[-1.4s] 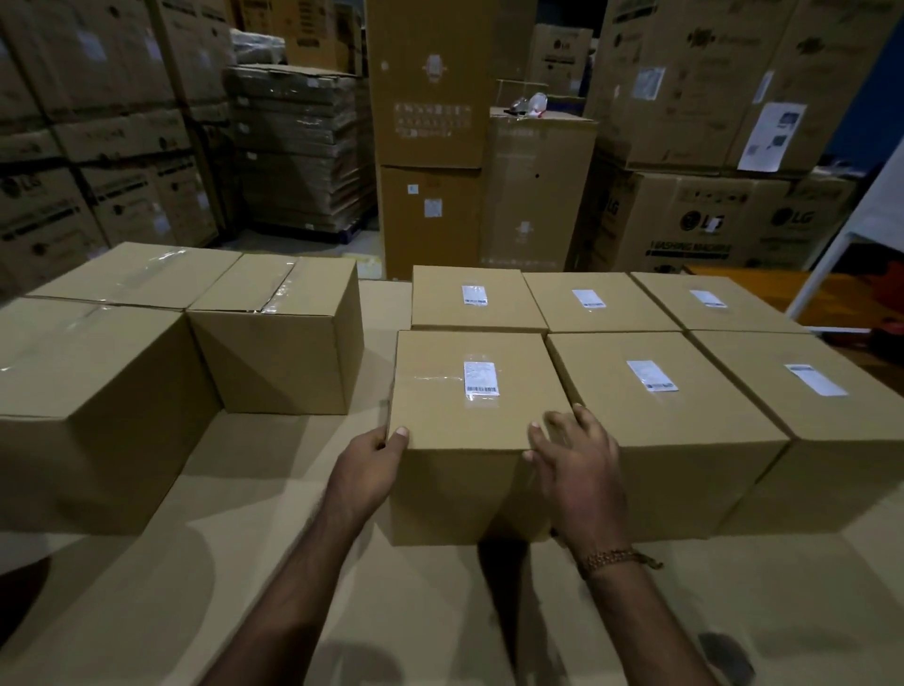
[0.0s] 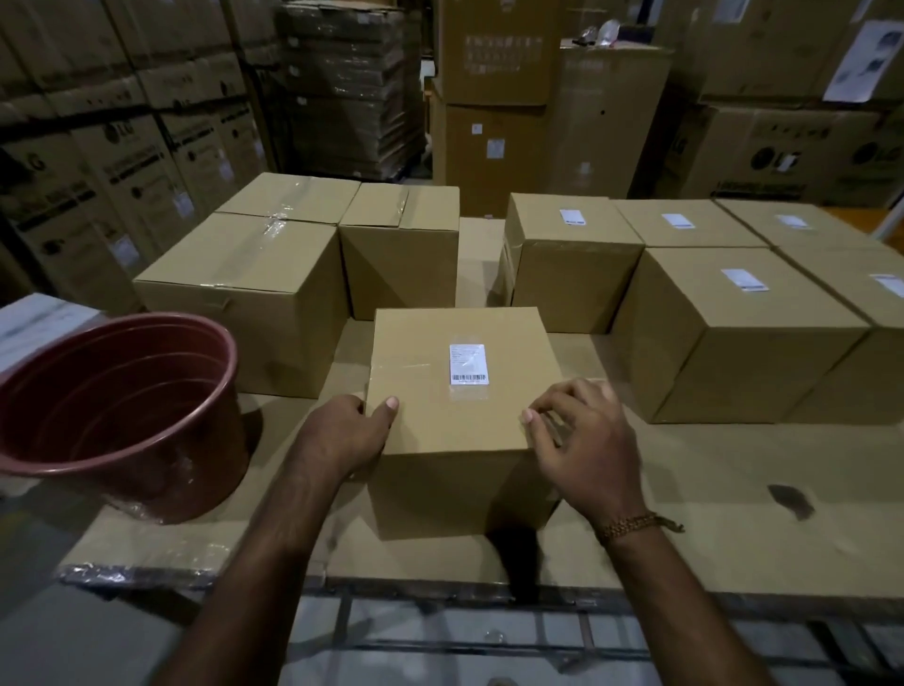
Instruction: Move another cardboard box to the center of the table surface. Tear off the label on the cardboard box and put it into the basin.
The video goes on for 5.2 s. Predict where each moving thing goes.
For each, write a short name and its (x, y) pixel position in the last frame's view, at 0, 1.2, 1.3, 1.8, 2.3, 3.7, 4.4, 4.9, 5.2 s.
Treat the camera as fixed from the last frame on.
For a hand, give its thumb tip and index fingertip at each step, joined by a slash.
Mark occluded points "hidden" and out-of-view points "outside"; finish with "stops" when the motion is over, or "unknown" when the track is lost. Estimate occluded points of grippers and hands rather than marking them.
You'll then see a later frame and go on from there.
left hand: (391, 396)/(367, 419) (400, 351)/(407, 327) (400, 353)/(406, 326) (409, 354)/(409, 325) stops
right hand: (535, 416)/(540, 418) (494, 337)/(478, 333) (488, 334)/(477, 333) (484, 328)/(484, 334) (488, 328)/(486, 335) (470, 355)/(504, 297) (472, 370)/(482, 337) stops

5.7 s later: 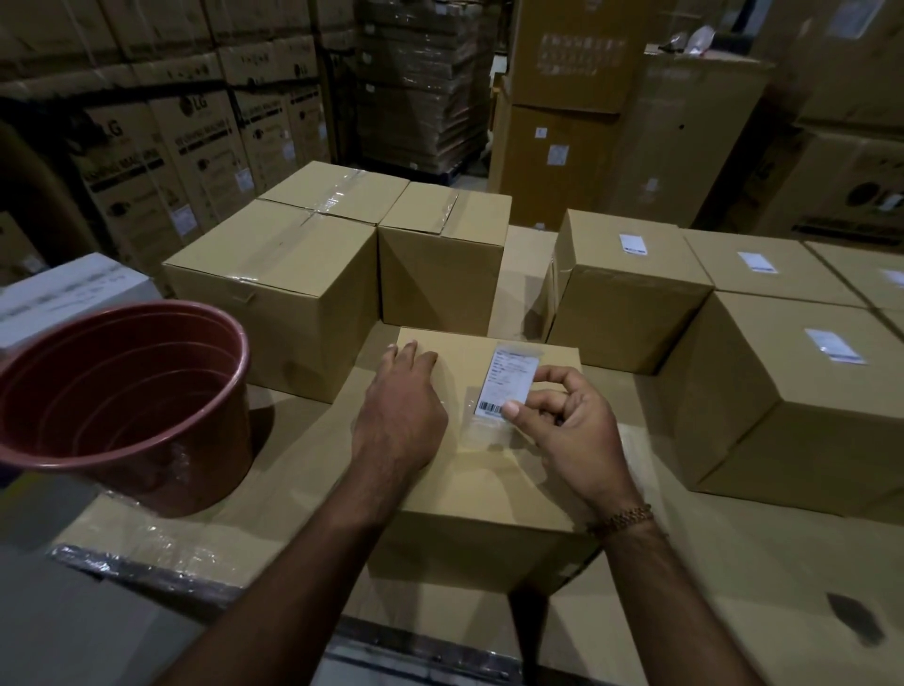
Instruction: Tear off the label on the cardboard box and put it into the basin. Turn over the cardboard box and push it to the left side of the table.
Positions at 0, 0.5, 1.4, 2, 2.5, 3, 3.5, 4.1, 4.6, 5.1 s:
small cardboard box: (484, 461) (482, 459) (502, 451) (502, 451) (502, 451) (502, 451) (502, 451) (502, 451) (499, 454) (488, 452)
white barcode label: (506, 385) (507, 388) (383, 334) (139, 349) (109, 396) (103, 440) hidden hidden hidden hidden
left hand: (426, 385)/(429, 347) (421, 378)/(427, 354) (252, 315)/(240, 281) (12, 312)/(0, 277) outside (39, 314)/(33, 289) (154, 316)/(149, 282) (299, 373)/(297, 343) (383, 417)/(371, 387) (390, 439)/(380, 446)
right hand: (508, 407)/(527, 379) (503, 404)/(505, 384) (402, 346)/(393, 347) (165, 359)/(178, 355) (150, 361)/(161, 362) (172, 352)/(177, 351) (226, 362)/(237, 362) (336, 454)/(384, 396) (420, 425)/(450, 374) (418, 381)/(440, 334)

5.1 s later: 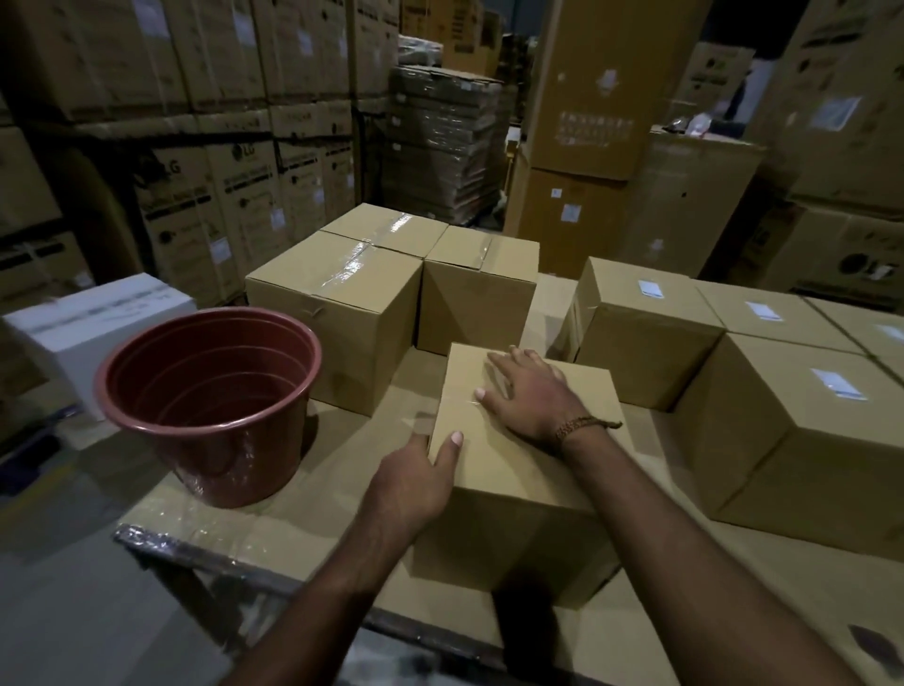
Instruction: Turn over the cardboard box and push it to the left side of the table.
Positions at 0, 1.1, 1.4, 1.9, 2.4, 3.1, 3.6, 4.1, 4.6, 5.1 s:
small cardboard box: (523, 467) (493, 426) (478, 415) (470, 380) (461, 351) (458, 344) (467, 359) (472, 365) (467, 356) (460, 348)
left hand: (459, 430)/(440, 441) (469, 449)/(459, 365) (444, 439)/(453, 370) (400, 371)/(397, 306) (394, 336)/(391, 285) (391, 322)/(394, 294) (393, 247)/(393, 244) (396, 252)/(395, 244) (419, 261)/(419, 255) (384, 289)/(367, 283)
right hand: (477, 386)/(492, 350) (555, 415)/(606, 370) (538, 451)/(563, 398) (514, 395)/(540, 358) (500, 362)/(526, 329) (488, 337)/(527, 312) (482, 267)/(514, 260) (467, 266)/(495, 267) (488, 268)/(509, 268) (493, 307)/(514, 322)

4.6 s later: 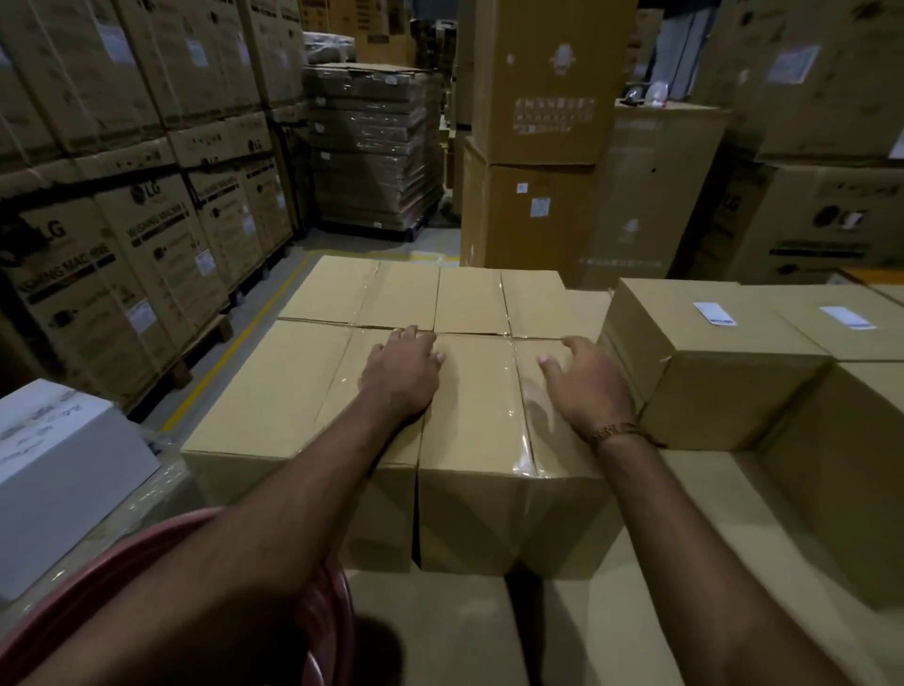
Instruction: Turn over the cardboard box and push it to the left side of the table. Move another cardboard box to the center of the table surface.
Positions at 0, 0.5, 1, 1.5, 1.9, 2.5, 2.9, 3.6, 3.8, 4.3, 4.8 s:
small cardboard box: (710, 361) (710, 361) (710, 361) (710, 361) (710, 361) (710, 361) (710, 361) (710, 358) (689, 357) (678, 365) (694, 392)
left hand: (437, 351)/(431, 337) (405, 417)/(373, 404) (364, 399)/(324, 382) (274, 420)/(206, 427) (291, 427)/(222, 420) (634, 472)/(597, 435) (740, 469)/(708, 431) (741, 372)/(722, 324) (712, 379)/(702, 325) (667, 368)/(676, 333) (694, 400)/(699, 366)
right hand: (544, 350)/(565, 338) (574, 415)/(597, 422) (572, 418)/(606, 406) (552, 442)/(594, 442) (554, 438)/(599, 429) (731, 497)/(721, 477) (825, 521)/(808, 500) (801, 373)/(814, 341) (778, 369)/(783, 333) (758, 371)/(763, 360) (790, 402)/(798, 403)

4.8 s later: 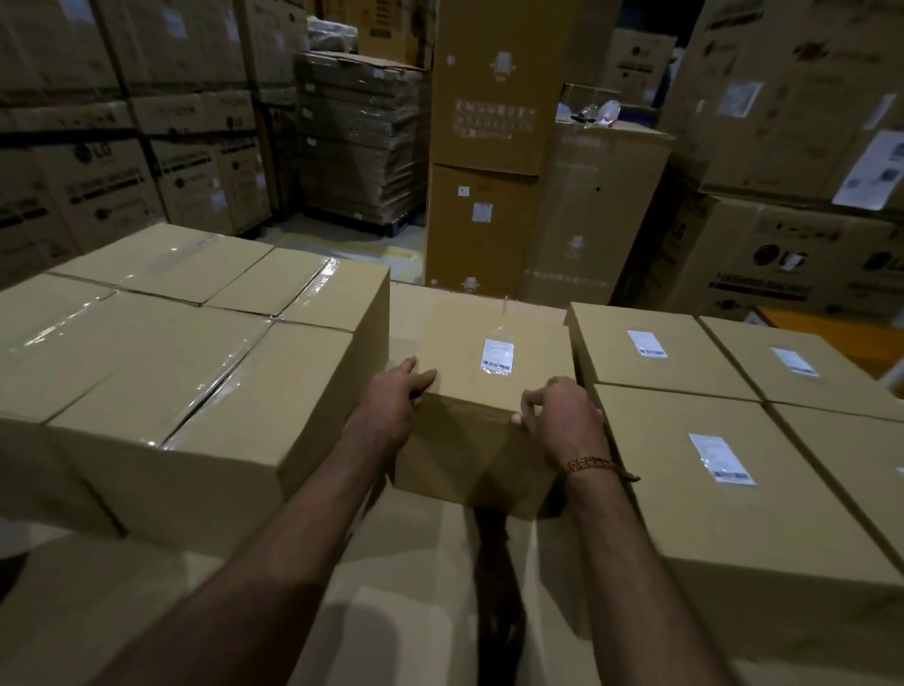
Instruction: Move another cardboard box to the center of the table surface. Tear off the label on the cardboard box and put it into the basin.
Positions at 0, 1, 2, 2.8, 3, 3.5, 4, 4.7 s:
small cardboard box: (483, 400) (442, 571) outside outside outside outside outside outside
white barcode label: (497, 356) (497, 356) (497, 356) (497, 356) (497, 356) (497, 356) (497, 356) (401, 593)
left hand: (411, 399)/(432, 367) (276, 654)/(319, 591) outside outside outside (129, 627)/(204, 579) (162, 634)/(253, 578) (162, 601)/(211, 541)
right hand: (513, 414)/(524, 416) (464, 634)/(492, 640) outside outside outside (320, 638)/(297, 601) (331, 633)/(292, 613) (308, 631)/(261, 586)

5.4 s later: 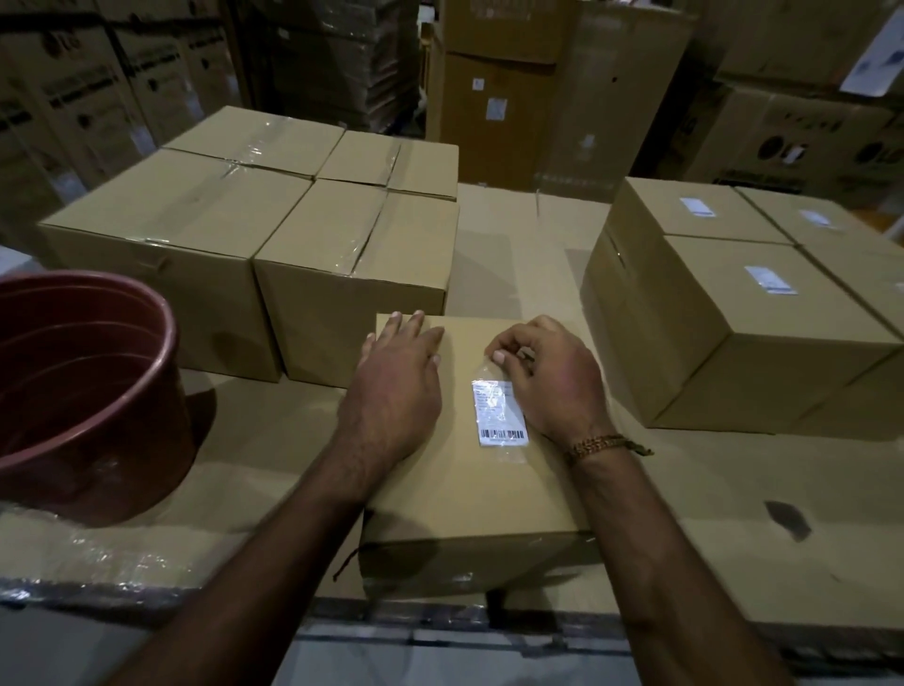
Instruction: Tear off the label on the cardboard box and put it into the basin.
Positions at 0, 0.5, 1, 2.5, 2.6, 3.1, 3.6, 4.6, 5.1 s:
white barcode label: (500, 413) (500, 410) (502, 412) (489, 410) (488, 409) (495, 402) (498, 400) (524, 393) (532, 391)
right hand: (503, 354)/(496, 356) (504, 352)/(497, 347) (499, 364)/(498, 361) (479, 387)/(489, 365) (483, 385)/(492, 358) (498, 403)/(516, 312) (501, 429)/(509, 389) (523, 424)/(532, 386) (539, 409)/(531, 400)

